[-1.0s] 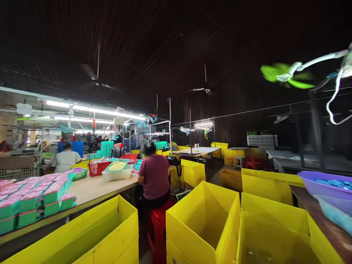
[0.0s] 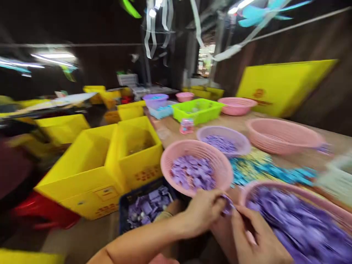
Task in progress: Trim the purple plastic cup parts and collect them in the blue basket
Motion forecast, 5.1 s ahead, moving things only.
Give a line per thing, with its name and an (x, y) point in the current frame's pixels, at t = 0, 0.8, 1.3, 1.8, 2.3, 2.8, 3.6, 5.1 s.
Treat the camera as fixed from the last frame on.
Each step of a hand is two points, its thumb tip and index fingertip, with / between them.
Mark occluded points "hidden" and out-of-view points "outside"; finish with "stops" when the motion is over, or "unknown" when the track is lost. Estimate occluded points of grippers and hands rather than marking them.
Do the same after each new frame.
purple plastic cup part: (227, 205) (289, 252) (274, 259) hidden hidden hidden hidden hidden
left hand: (227, 202)/(236, 209) (285, 251)/outside (275, 255)/(275, 259) (205, 173)/(207, 163) (281, 243)/(293, 232) (273, 216)/(288, 226) (275, 223)/(288, 232) (280, 235)/(300, 247)
right hand: (234, 219)/(233, 213) (299, 260)/(287, 257) (282, 255)/(271, 259) outside (314, 258)/(307, 260) outside/(295, 262) outside (291, 241)/(285, 240)

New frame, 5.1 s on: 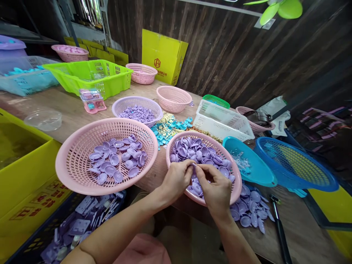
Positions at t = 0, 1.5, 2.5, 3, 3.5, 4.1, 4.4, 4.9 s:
purple plastic cup part: hidden hidden hidden (183, 160) (183, 164) (190, 170) stops
left hand: (192, 167)/(199, 167) (187, 165)/(190, 164) (182, 154)/(183, 160) (182, 158)/(183, 162) (185, 161)/(186, 164) (191, 168)/(191, 173) (187, 169)/(191, 174) (186, 169)/(189, 172)
right hand: (197, 168)/(194, 169) (201, 164)/(198, 166) (188, 171)/(186, 174) (188, 172)/(187, 175) (191, 166)/(192, 170) (198, 167)/(197, 172) (193, 170)/(191, 175) (192, 170)/(189, 174)

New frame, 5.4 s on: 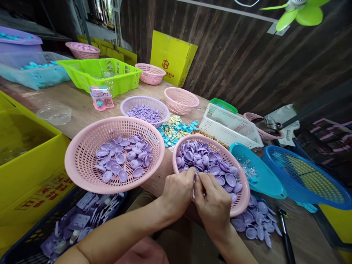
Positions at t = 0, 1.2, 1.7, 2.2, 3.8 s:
purple plastic cup part: hidden (199, 161) (179, 158) hidden hidden
left hand: (192, 179)/(192, 177) (194, 166)/(200, 161) (183, 155)/(183, 154) (185, 155)/(186, 160) (238, 195)/(236, 195)
right hand: (197, 180)/(192, 180) (211, 163)/(206, 161) (208, 176)/(200, 176) (194, 155)/(192, 155) (238, 184)/(241, 185)

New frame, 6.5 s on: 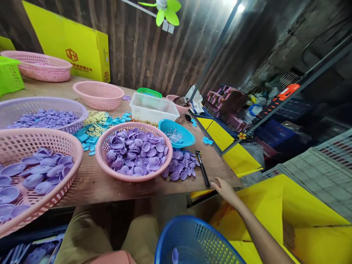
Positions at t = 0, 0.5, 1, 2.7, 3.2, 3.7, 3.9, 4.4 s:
blue mesh basket: hidden hidden (174, 219) hidden hidden (169, 234) (165, 238) (174, 233)
small black-handled hammer: (203, 169) (205, 154) (211, 160) stops
pile of purple plastic cups: (181, 166) (181, 166) (179, 169) (175, 181) (166, 187) (165, 204) (166, 212) (165, 217)
right hand: (213, 184)/(212, 181) (206, 159)/(204, 155) (185, 162)/(184, 162) (180, 164)/(176, 165) (160, 155)/(158, 154) (166, 188)/(164, 187) (165, 184)/(163, 185) (151, 189)/(150, 181)

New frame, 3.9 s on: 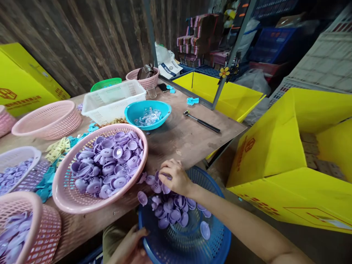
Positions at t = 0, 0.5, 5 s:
left hand: (152, 231)/(151, 224) (143, 207)/(141, 195) (85, 234)/(100, 226)
right hand: (157, 180)/(157, 180) (146, 191)/(142, 183) (131, 150)/(125, 148)

